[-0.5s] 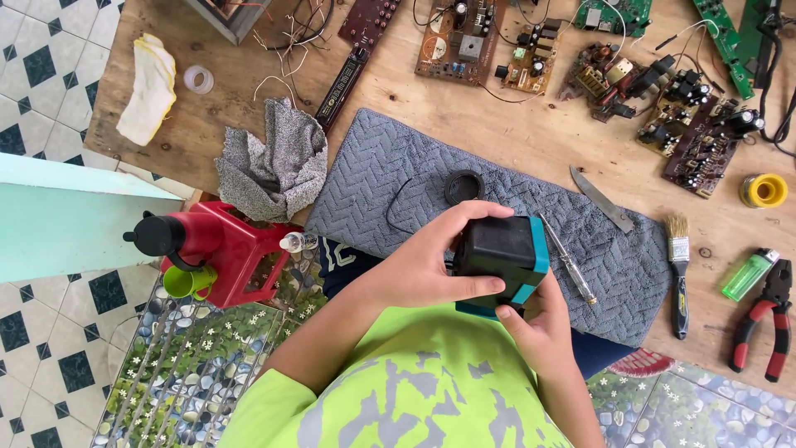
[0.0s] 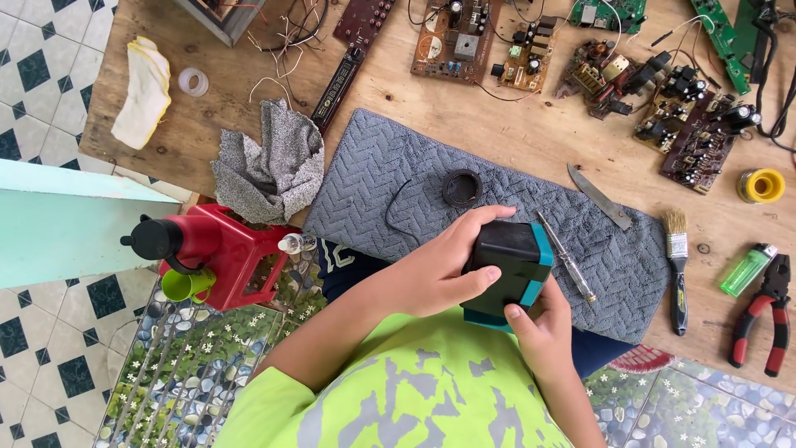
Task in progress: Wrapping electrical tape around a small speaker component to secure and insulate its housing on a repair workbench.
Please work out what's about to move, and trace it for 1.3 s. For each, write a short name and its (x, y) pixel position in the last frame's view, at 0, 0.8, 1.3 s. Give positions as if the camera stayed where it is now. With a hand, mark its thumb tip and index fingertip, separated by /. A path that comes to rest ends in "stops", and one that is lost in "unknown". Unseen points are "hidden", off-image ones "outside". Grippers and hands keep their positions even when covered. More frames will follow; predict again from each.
black and teal speaker box: (507, 271) (505, 268) (531, 273)
left hand: (491, 269)/(510, 213) (488, 273)/(509, 223) (516, 303)/(531, 218)
right hand: (509, 303)/(510, 265) (501, 300)/(502, 258) (524, 303)/(531, 273)

